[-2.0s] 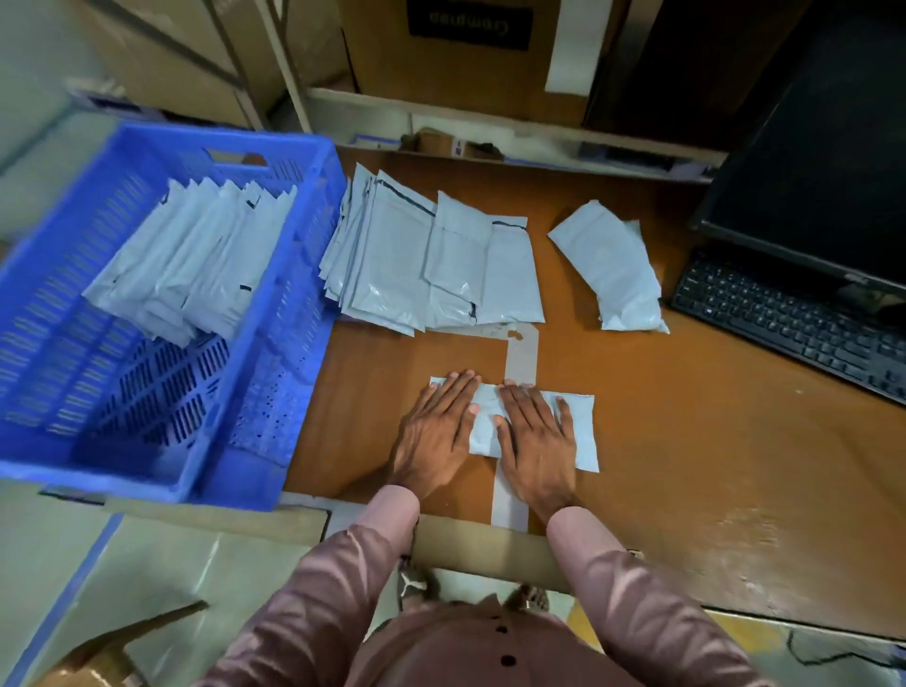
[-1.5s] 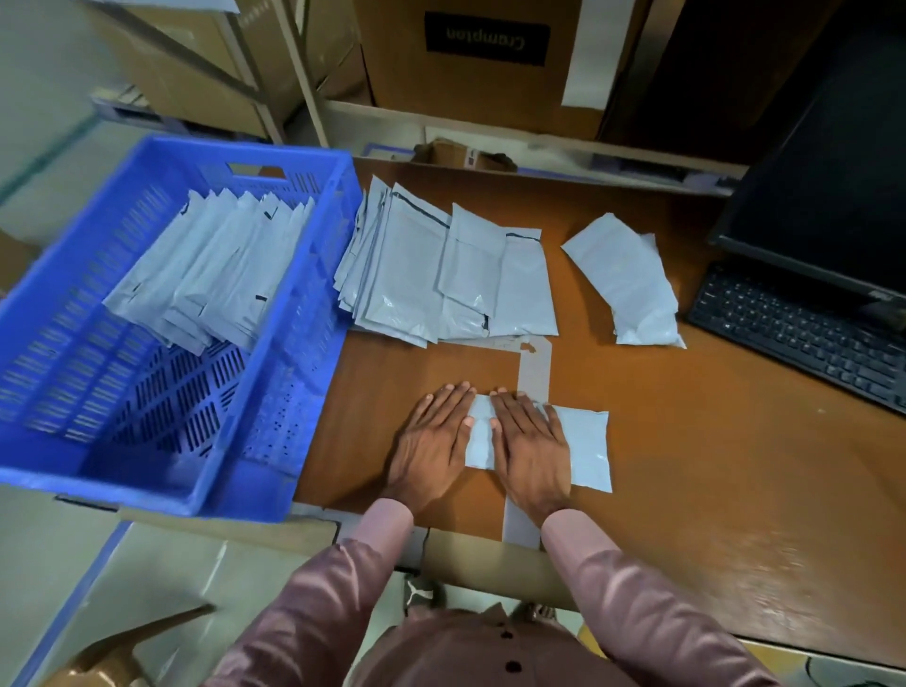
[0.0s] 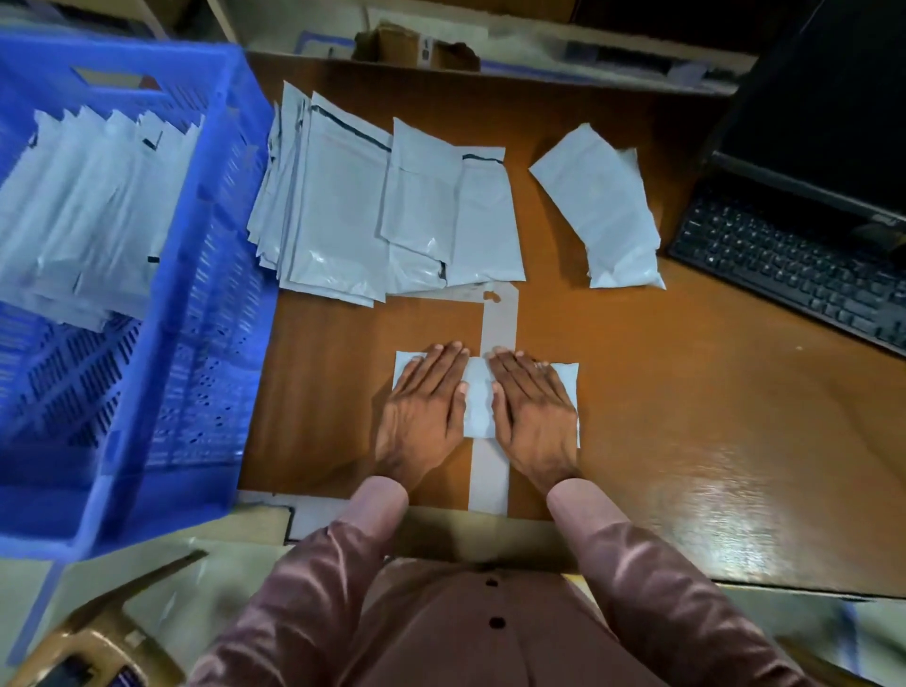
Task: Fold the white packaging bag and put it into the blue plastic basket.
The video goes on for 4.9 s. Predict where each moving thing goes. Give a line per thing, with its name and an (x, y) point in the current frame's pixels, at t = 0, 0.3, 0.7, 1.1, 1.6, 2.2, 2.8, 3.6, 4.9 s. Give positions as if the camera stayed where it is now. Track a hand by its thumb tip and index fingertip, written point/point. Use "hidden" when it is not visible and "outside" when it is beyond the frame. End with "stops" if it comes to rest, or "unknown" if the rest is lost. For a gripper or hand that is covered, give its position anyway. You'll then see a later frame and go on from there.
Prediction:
white packaging bag: (484, 399) (484, 400) (492, 401) (489, 399) (491, 399) (493, 415) (379, 383) outside (124, 173)
left hand: (459, 384)/(459, 352) (461, 384)/(460, 352) (483, 387)/(479, 351) (495, 391)/(491, 352) (495, 391)/(493, 354) (465, 451)/(472, 388) (310, 349)/(334, 305) outside (166, 246)/(218, 230)
right hand: (503, 383)/(501, 353) (501, 385)/(499, 355) (530, 384)/(528, 354) (537, 387)/(531, 357) (534, 387)/(526, 358) (523, 447)/(525, 392) (375, 390)/(397, 336) outside/(39, 201) (135, 273)/(152, 250)

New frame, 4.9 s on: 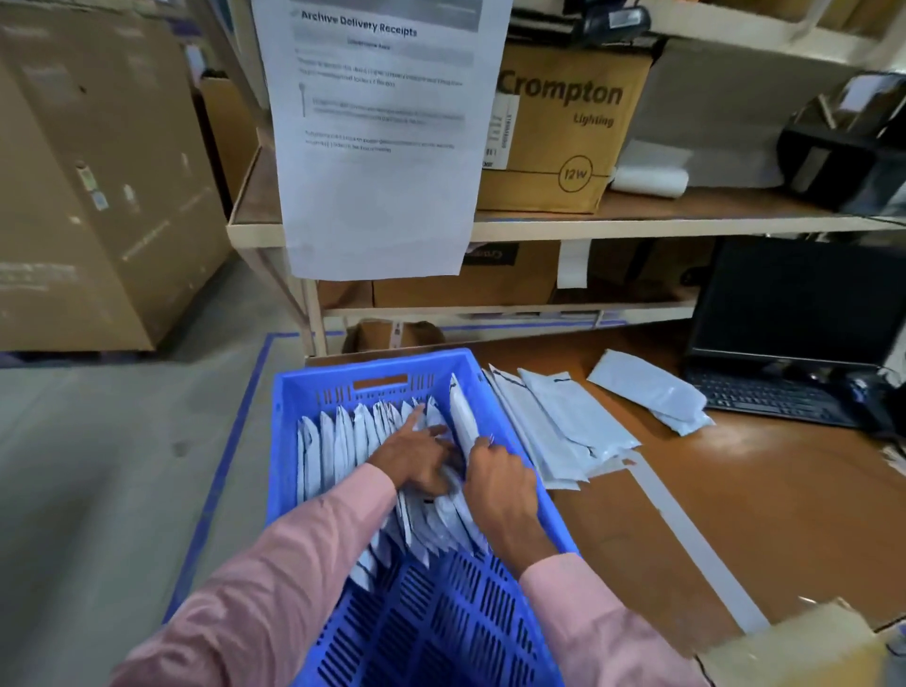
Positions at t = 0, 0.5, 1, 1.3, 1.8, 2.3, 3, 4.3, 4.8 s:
white packaging bag: (466, 429) (457, 439) (458, 433) (458, 434) (459, 431) (461, 425) (485, 453) stops
white packaging bag: (648, 387) (648, 387) (648, 387) (648, 387) (648, 387) (648, 387) (648, 387) (647, 389) (675, 438)
left hand: (445, 485)/(462, 465) (416, 446)/(443, 417) (429, 435)/(426, 385) (416, 442)/(415, 400) (426, 438)/(417, 403) (429, 426)/(424, 393) (646, 502)/(627, 463) (693, 442)/(675, 425) (712, 474)/(700, 449)
right hand: (468, 503)/(480, 480) (463, 485)/(474, 465) (448, 468)/(456, 428) (439, 457)/(447, 423) (439, 457)/(446, 422) (457, 450)/(463, 400) (675, 502)/(679, 451) (692, 419)/(687, 406) (736, 476)/(743, 469)

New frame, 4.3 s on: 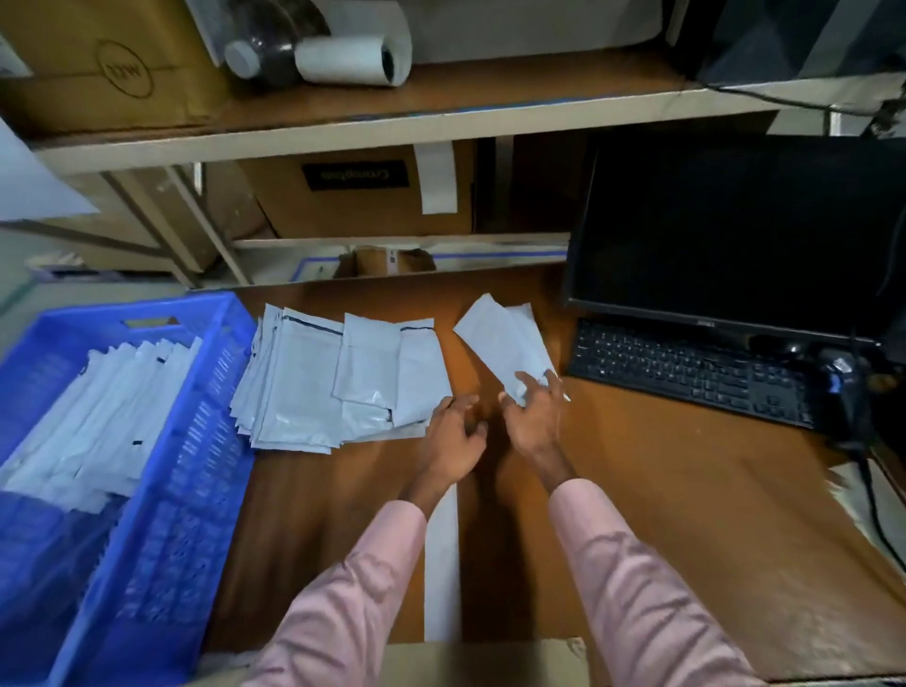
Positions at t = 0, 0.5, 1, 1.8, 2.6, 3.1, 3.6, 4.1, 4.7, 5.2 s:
white packaging bag: (503, 347) (489, 412) (481, 510) (425, 543) (419, 544) (420, 551) stops
left hand: (483, 421)/(479, 397) (473, 463)/(475, 431) (486, 532)/(512, 484) (424, 555)/(447, 488) (425, 543)/(437, 505) (431, 549)/(429, 505) (430, 545)/(429, 503) (409, 539)/(417, 505) (382, 545)/(383, 503) (383, 545)/(384, 501)
right hand: (501, 393)/(515, 375) (508, 470)/(511, 463) (519, 616)/(531, 586) (476, 539)/(484, 518) (483, 521)/(484, 495) (454, 554)/(461, 508) (457, 548)/(465, 506) (442, 548)/(454, 506) (417, 551)/(421, 507) (416, 549)/(421, 506)

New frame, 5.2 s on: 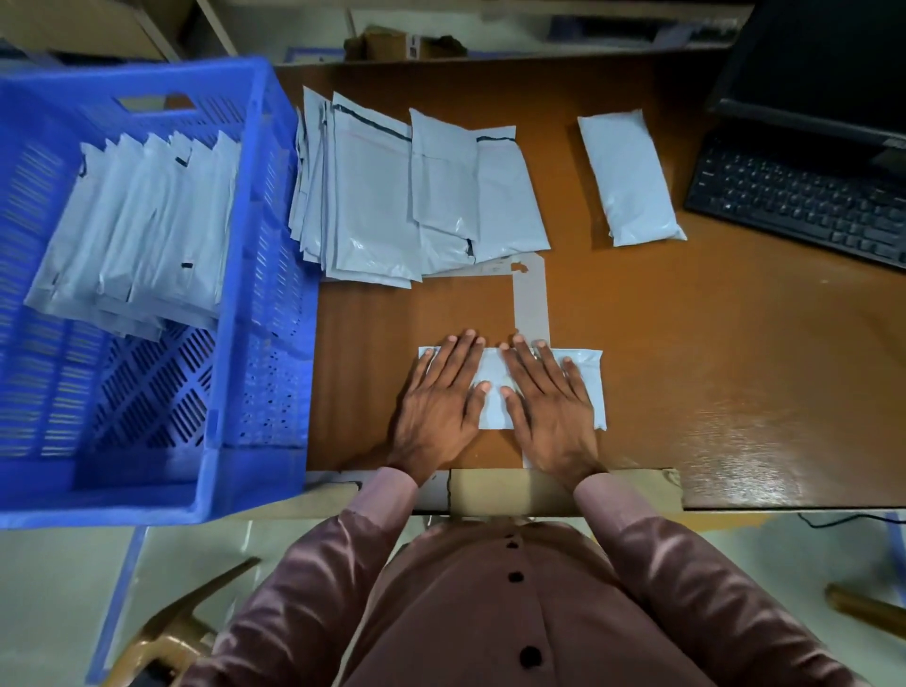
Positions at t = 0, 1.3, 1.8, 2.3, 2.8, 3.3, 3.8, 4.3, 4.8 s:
white packaging bag: (510, 388) (513, 387) (508, 380) (511, 397) (510, 397) (308, 383) outside (6, 373) (93, 391)
left hand: (479, 383)/(474, 341) (487, 382)/(479, 335) (486, 382)/(478, 333) (490, 386)/(484, 345) (461, 357)/(473, 337) (271, 269)/(301, 238) (95, 267)/(118, 255) (133, 286)/(185, 294) (191, 303)/(228, 322)
right hand: (512, 388)/(515, 347) (536, 383)/(551, 333) (532, 385)/(550, 333) (533, 386)/(543, 339) (507, 383)/(511, 343) (348, 319)/(363, 284) (98, 342)/(113, 342) (105, 374)/(134, 317) (164, 409)/(189, 374)

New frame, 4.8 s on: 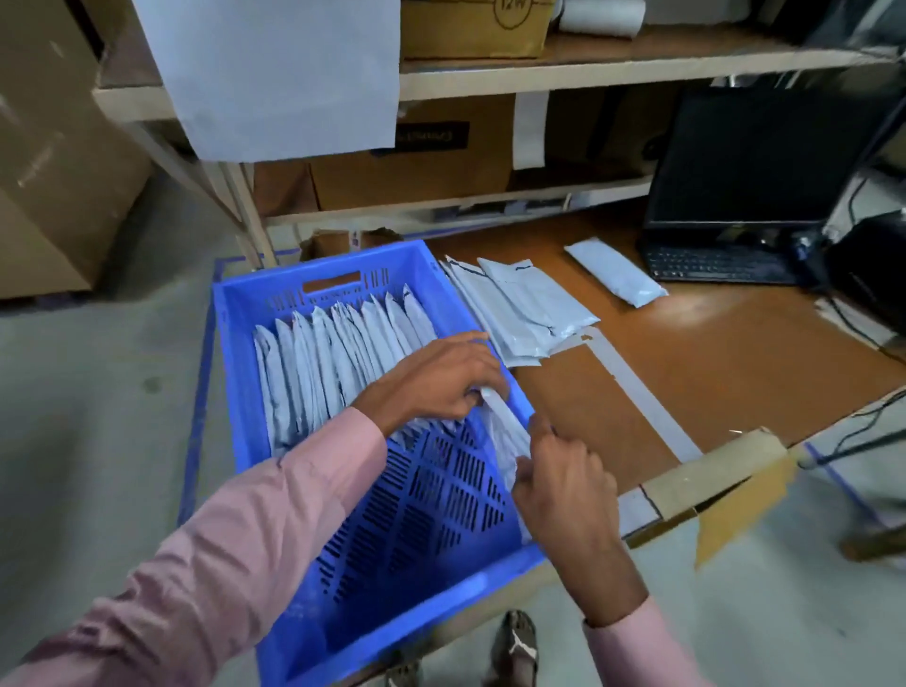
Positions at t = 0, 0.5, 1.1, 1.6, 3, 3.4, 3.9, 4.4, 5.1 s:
white packaging bag: (507, 442) (479, 459) (489, 452) (491, 451) (559, 506) hidden hidden hidden hidden
small white packaging bag: (517, 290) (517, 290) (517, 290) (517, 290) (517, 290) (517, 290) (517, 290) (517, 294) (577, 382)
left hand: (462, 395)/(497, 399) (456, 418)/(483, 422) (476, 410)/(479, 396) (468, 407)/(464, 392) (616, 373)/(609, 353) (666, 389)/(650, 368) (620, 353)/(603, 338) (545, 300)/(521, 313) (618, 421)/(623, 423)
right hand: (528, 455)/(532, 423) (493, 528)/(489, 490) (491, 484)/(487, 466) (497, 534)/(503, 502) (640, 410)/(645, 382) (692, 392)/(696, 370) (654, 348)/(650, 332) (600, 329)/(592, 316) (638, 385)/(623, 373)

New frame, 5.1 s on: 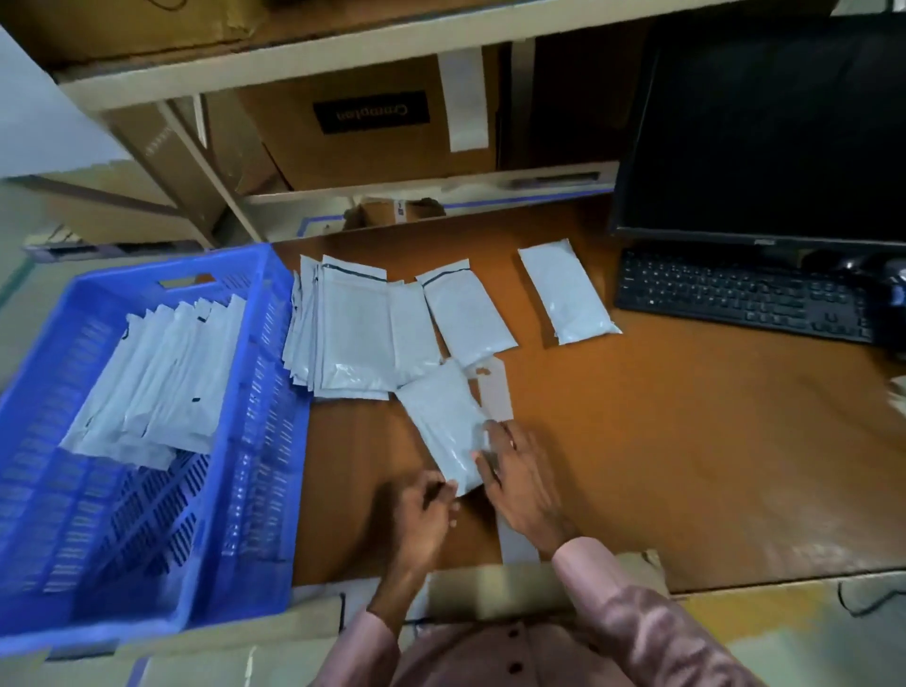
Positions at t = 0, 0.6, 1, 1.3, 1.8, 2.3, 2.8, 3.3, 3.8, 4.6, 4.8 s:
small white packaging bag: (447, 422) (463, 486) (462, 489) (460, 493) (461, 498) (461, 501) (462, 487) (458, 472) stops
left hand: (451, 485)/(454, 490) (438, 487)/(433, 453) (441, 481)/(436, 447) (440, 484)/(434, 447) (441, 483)/(436, 444) (443, 483)/(435, 441) (441, 470)/(438, 432) (432, 438)/(427, 407) (436, 438)/(426, 407) (419, 477)/(423, 433) (410, 476)/(417, 445)
right hand: (477, 451)/(484, 428) (502, 515)/(480, 463) (470, 484)/(477, 452) (466, 485)/(474, 447) (468, 484)/(471, 445) (468, 485)/(469, 442) (464, 474)/(465, 436) (455, 436)/(462, 404) (458, 436)/(465, 401) (472, 460)/(472, 427) (469, 455)/(468, 439)

